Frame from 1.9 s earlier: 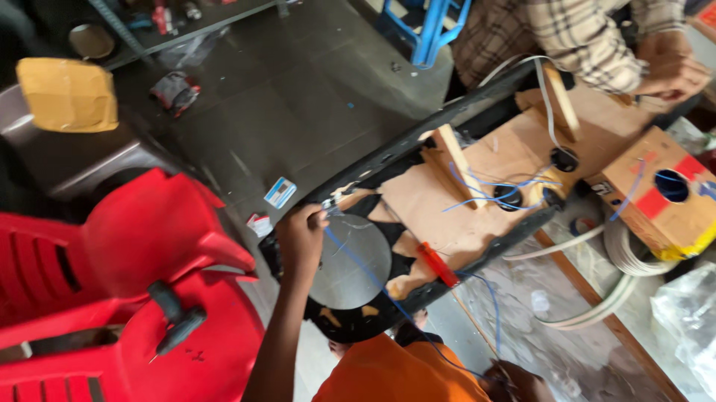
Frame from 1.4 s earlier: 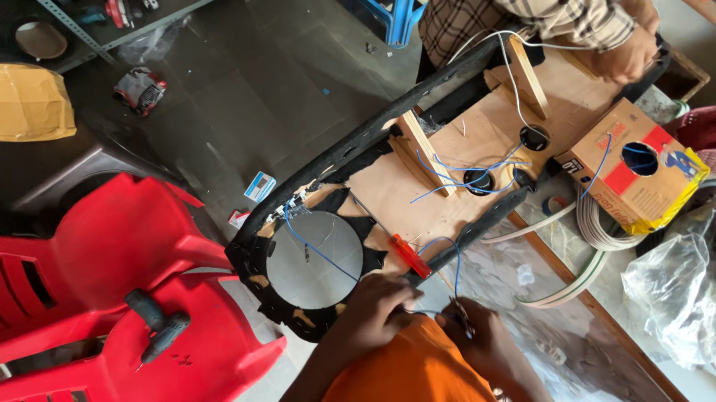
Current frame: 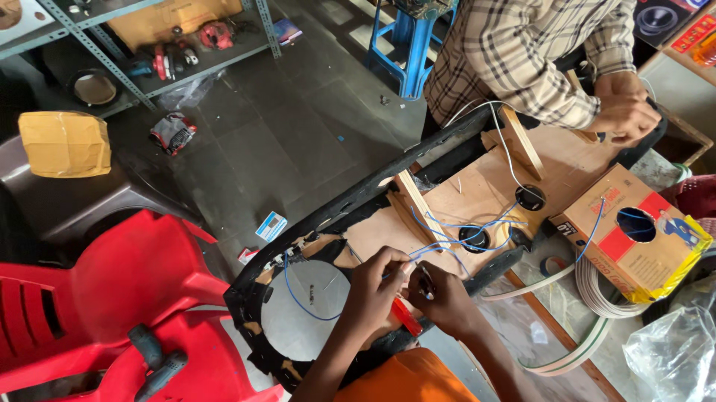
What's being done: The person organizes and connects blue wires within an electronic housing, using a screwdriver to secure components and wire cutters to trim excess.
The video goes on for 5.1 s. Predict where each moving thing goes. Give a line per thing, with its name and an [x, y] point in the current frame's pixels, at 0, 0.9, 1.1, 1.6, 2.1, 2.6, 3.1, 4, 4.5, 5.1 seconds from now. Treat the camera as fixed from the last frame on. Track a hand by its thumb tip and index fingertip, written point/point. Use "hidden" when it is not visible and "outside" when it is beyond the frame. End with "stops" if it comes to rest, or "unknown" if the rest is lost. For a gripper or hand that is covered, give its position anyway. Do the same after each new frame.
blue-handled wire cutters: [426, 287] [383, 316] [373, 314] [423, 256] [406, 282] stops
blue wire piece: [328, 318] [293, 350] [283, 360] [278, 357] [265, 338] [286, 278] [287, 281] [292, 289] [281, 297] [285, 310]
left hand: [409, 269]/[408, 267] [377, 319]/[350, 325] [353, 326]/[331, 340] [326, 310]/[326, 312] [332, 301]/[326, 296] [294, 281]/[291, 274] [294, 282]/[289, 275] [304, 287]/[301, 283] [293, 297]/[286, 292] [299, 308]/[297, 307]
right hand: [407, 292]/[417, 289] [374, 332]/[375, 319] [368, 335]/[377, 301] [377, 286]/[380, 254] [351, 286]/[352, 302] [316, 279]/[309, 291] [312, 275]/[312, 292] [317, 284]/[322, 279] [309, 287]/[304, 286] [308, 298]/[309, 300]

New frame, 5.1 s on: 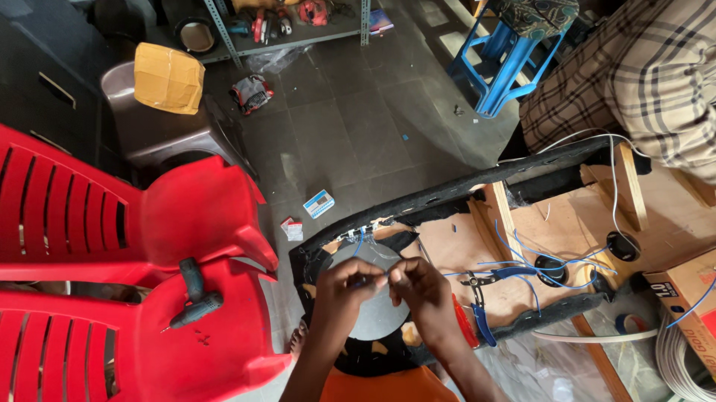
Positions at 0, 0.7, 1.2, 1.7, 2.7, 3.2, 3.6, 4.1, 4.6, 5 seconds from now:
blue wire piece: [369, 279] [337, 291] [339, 277] [350, 242] [355, 240] [357, 239] [320, 320] [323, 311] [322, 308] [310, 331]
left hand: [385, 281]/[382, 279] [335, 392]/[341, 395] [334, 291]/[333, 293] [356, 241]/[358, 242] [352, 240]/[356, 240] [354, 238]/[358, 239] [357, 242]/[356, 233] [357, 246]/[355, 234] [358, 244]/[357, 229] [365, 245]/[342, 216]
right hand: [394, 274]/[391, 277] [333, 357]/[327, 333] [353, 336]/[349, 325] [450, 321]/[460, 302] [448, 322]/[458, 302] [448, 323]/[457, 303] [446, 322]/[455, 301] [447, 319]/[456, 303] [445, 321]/[458, 303] [450, 322]/[462, 309]

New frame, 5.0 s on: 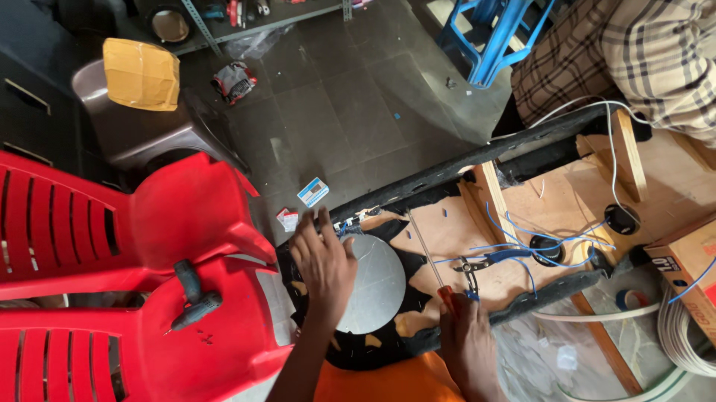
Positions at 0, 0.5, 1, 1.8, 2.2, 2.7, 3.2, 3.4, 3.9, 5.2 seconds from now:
red-handled screwdriver: [444, 290] [394, 300] stops
blue wire piece: [298, 332] [342, 229] stops
left hand: [350, 239]/[323, 211] [352, 234]/[334, 206] stops
right hand: [443, 312]/[455, 297] [398, 319]/[406, 304] [394, 322]/[403, 306] [394, 324]/[404, 310] [394, 318]/[399, 311] [408, 307]/[400, 316] [398, 316]/[402, 312] [405, 309]/[396, 318] [395, 314]/[397, 315] [391, 314]/[398, 307]

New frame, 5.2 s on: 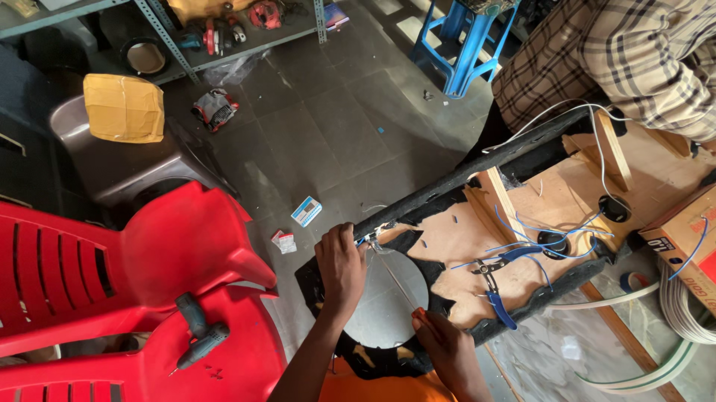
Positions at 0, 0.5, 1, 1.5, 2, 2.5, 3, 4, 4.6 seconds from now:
red-handled screwdriver: [420, 313] [419, 312] [418, 314] [417, 316] [418, 314] [418, 320] [421, 316] [458, 309] [461, 292]
blue wire piece: [360, 241] [360, 242] [362, 243] [362, 243] [360, 244] hidden hidden [346, 261] [326, 292]
left hand: [367, 244]/[352, 224] [367, 245]/[351, 225] [369, 246]/[354, 226] [366, 246]/[353, 227] [365, 246]/[352, 231] [366, 247]/[353, 231] [367, 247]/[353, 232] [349, 266]/[341, 265] [312, 327]/[311, 331]
right hand: [418, 323]/[422, 315] [416, 322]/[424, 315] [414, 325]/[420, 320] [414, 326]/[419, 323] [416, 325]/[421, 315] [414, 326]/[426, 322] [418, 327]/[426, 316] [458, 315]/[457, 323] [459, 308]/[474, 300]

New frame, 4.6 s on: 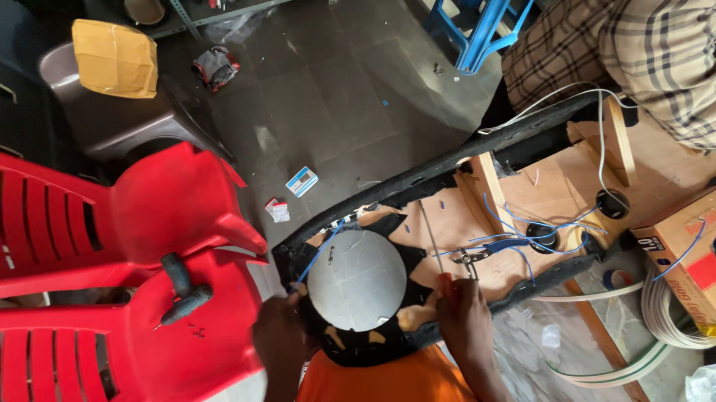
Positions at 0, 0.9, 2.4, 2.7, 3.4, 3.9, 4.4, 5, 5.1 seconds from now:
blue-handled wire cutters: [477, 260] [514, 265] [415, 290] [409, 293] [473, 268] stops
blue wire piece: [450, 251] [495, 233] [385, 281] [387, 309] [386, 319] [386, 317] [333, 268] [390, 287] [391, 288]
left hand: [291, 299]/[290, 303] [479, 237]/[476, 230] [401, 290]/[383, 284] [386, 287]/[364, 305] [380, 291]/[380, 290] [374, 291]/[385, 285] [388, 298]/[402, 290] [392, 288]/[393, 285] [390, 288]/[395, 285]
right hand: [440, 294]/[456, 288] [488, 284]/[511, 259] [420, 305]/[406, 285] [407, 305]/[400, 293] [403, 295]/[396, 282] [403, 298]/[407, 289] [421, 299]/[423, 284] [417, 298]/[421, 291] [419, 291]/[415, 305]

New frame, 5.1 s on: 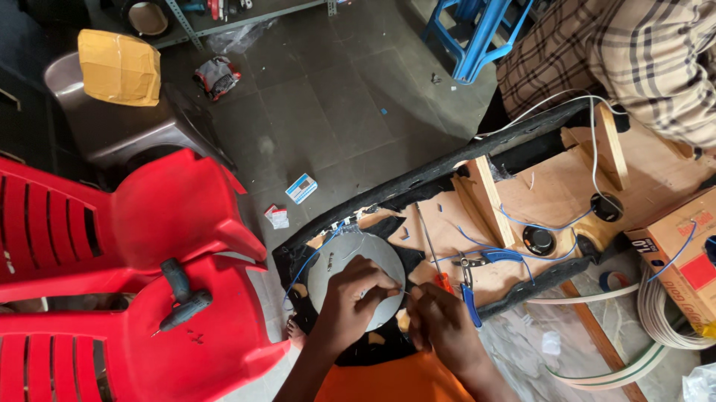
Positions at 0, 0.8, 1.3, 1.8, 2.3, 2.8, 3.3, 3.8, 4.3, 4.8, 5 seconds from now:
red-handled screwdriver: [442, 278] [442, 278] [442, 278] [442, 278] [416, 289] [395, 297] [393, 289] stops
blue wire piece: [389, 291] [390, 294] [392, 297] [379, 281] [357, 272] [357, 266] [360, 261] stops
left hand: [388, 292]/[393, 288] [388, 292]/[391, 287] [391, 297]/[394, 288] [378, 279]/[383, 271] [355, 237]/[360, 237] [360, 235]/[361, 235] [358, 229]/[360, 229] stops
right hand: [417, 294]/[413, 309] [419, 295]/[408, 290] [416, 301]/[411, 296] [403, 283]/[411, 273] [422, 300]/[425, 294] [402, 307]/[396, 308] [402, 298]/[394, 299] [404, 299]/[389, 310] [410, 300]/[383, 308] [413, 302]/[386, 310] [415, 302]/[389, 312]

